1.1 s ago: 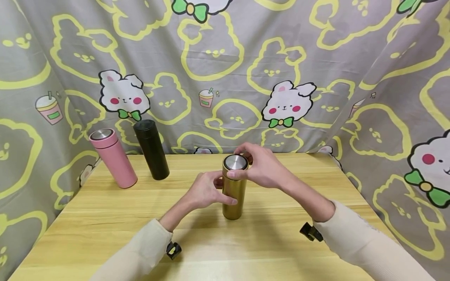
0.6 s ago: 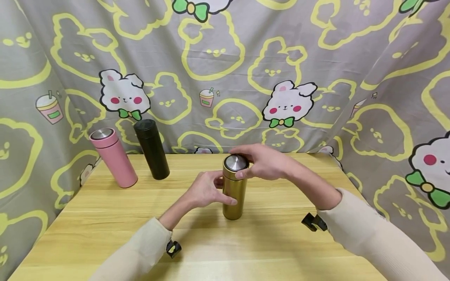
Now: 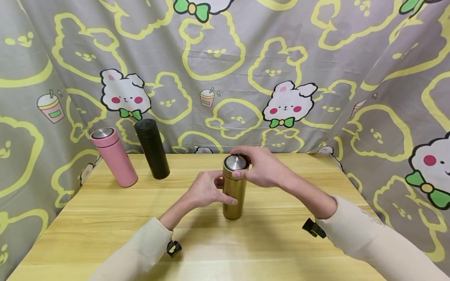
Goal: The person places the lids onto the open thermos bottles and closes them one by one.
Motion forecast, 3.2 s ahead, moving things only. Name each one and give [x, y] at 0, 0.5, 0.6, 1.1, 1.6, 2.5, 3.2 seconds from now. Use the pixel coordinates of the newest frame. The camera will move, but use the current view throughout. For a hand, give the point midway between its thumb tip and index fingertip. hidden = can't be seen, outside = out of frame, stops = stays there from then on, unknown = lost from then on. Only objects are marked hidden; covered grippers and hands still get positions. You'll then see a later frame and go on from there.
gold thermos bottle: [233, 195] [234, 195] [233, 195] [233, 195] [226, 187] [145, 171] [141, 174]
gold thermos lid with silver top: [236, 165] [236, 165] [236, 164] [236, 165] [226, 157] [132, 145] [129, 147]
left hand: [237, 192] [237, 192] [237, 192] [237, 192] [227, 184] [144, 173] [139, 174]
right hand: [232, 165] [231, 166] [231, 166] [232, 166] [237, 155] [250, 163] [249, 166]

